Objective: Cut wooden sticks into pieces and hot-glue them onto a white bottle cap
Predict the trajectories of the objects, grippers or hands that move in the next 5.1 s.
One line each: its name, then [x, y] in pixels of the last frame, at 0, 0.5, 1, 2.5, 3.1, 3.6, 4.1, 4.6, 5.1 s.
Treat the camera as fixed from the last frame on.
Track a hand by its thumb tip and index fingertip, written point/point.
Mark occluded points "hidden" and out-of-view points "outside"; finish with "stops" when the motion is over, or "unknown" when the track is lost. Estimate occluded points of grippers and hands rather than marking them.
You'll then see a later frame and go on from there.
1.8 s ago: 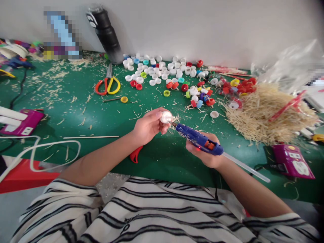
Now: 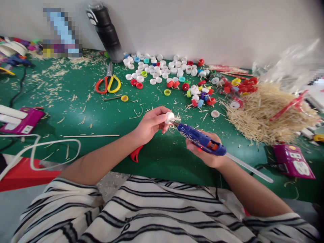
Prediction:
white bottle cap with wooden stick: [169, 117] [170, 118] [170, 118] [168, 115] [166, 113] [167, 115] [169, 117] [172, 124] [167, 116]
blue hot glue gun: [201, 138] [200, 139] [203, 138] [213, 133] [215, 134] [207, 135] stops
left hand: [169, 116]/[170, 117] [169, 116]/[171, 118] [169, 116]/[170, 118] [165, 115]/[168, 114] [161, 111]/[168, 112] [162, 113]/[168, 113] [165, 116]/[171, 117] [169, 121]/[175, 121] [164, 114]/[169, 115]
right hand: [187, 145]/[193, 148] [187, 146]/[192, 149] [188, 145]/[193, 148] [196, 141]/[196, 144] [197, 142]/[196, 144] [191, 143]/[192, 145] stops

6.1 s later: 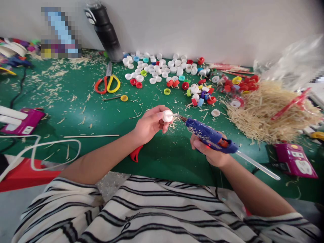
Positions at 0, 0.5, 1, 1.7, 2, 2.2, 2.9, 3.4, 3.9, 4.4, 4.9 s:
blue hot glue gun: [211, 135] [212, 135] [208, 135] [208, 137] [211, 135] [210, 135] [205, 136] [206, 136] [203, 136] [203, 138] [201, 139]
right hand: [193, 144]/[197, 148] [193, 141]/[197, 147] [192, 141]/[196, 148] [192, 142]/[195, 146] [193, 139]/[196, 143] [193, 140]/[195, 143] [189, 142]/[192, 143] [190, 142]/[192, 142] [189, 142]/[191, 143] stops

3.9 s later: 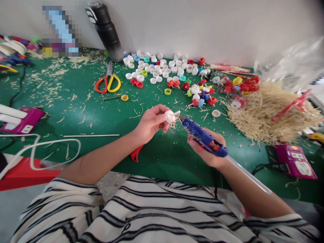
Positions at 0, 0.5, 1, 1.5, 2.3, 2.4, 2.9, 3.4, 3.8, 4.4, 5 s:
left hand: [168, 116]/[168, 115] [169, 116]/[168, 114] [170, 117]/[169, 115] [172, 121]/[170, 115] [171, 124]/[169, 113] [171, 123]/[169, 114] [171, 124]/[167, 112] [173, 124]/[168, 112] [173, 125]/[168, 113] [171, 122]/[166, 110] [172, 122]/[166, 110]

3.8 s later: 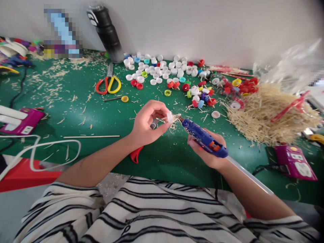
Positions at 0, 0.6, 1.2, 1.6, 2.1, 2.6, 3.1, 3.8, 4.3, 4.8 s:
white bottle cap with wooden stick: [170, 117] [168, 115] [169, 116] [166, 114] [169, 119] [170, 122] [172, 124] [170, 122] stops
blue hot glue gun: [205, 138] [205, 137] [202, 139] [207, 139] [201, 139] stops
left hand: [173, 126]/[168, 114] [171, 123]/[166, 112] [172, 123]/[166, 112] [168, 119]/[168, 109] [169, 123]/[175, 114] [169, 126]/[178, 118] [171, 126]/[180, 121] [171, 126]/[179, 119] stops

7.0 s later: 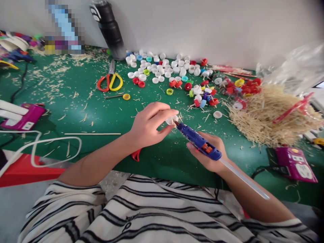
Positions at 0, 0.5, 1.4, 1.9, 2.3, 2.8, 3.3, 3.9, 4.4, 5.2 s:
blue hot glue gun: [199, 141] [199, 142] [198, 141] [197, 142] [197, 142] [198, 141] [200, 138] [209, 138] [219, 141] [219, 142]
left hand: [172, 124]/[180, 115] [172, 123]/[181, 114] [171, 123]/[182, 110] [171, 123]/[181, 112] [171, 123]/[181, 112] [171, 123]/[179, 111] [173, 124]/[180, 113] [174, 123]/[178, 114] [177, 125]/[173, 115] [175, 123]/[170, 113]
right hand: [189, 145]/[200, 150] [188, 145]/[200, 150] [188, 144]/[199, 151] [187, 145]/[197, 150] [188, 145]/[198, 151] [188, 145]/[199, 151] [189, 143]/[200, 150] [194, 142]/[196, 144] [198, 142]/[199, 144] [199, 143]/[201, 146]

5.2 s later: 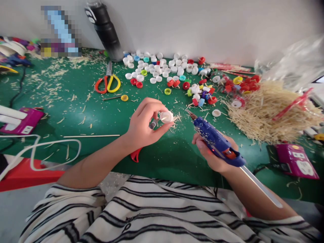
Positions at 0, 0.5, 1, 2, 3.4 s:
blue hot glue gun: [218, 141] [258, 139] [228, 139] [192, 137] [195, 137]
left hand: [173, 123]/[167, 113] [170, 120]/[166, 111] [166, 116]/[169, 108] [167, 121]/[179, 106] [166, 122]/[179, 109]
right hand: [197, 143]/[199, 145] [227, 137]/[226, 137] [202, 140]/[204, 139] [185, 143]/[193, 145] [187, 142]/[198, 146]

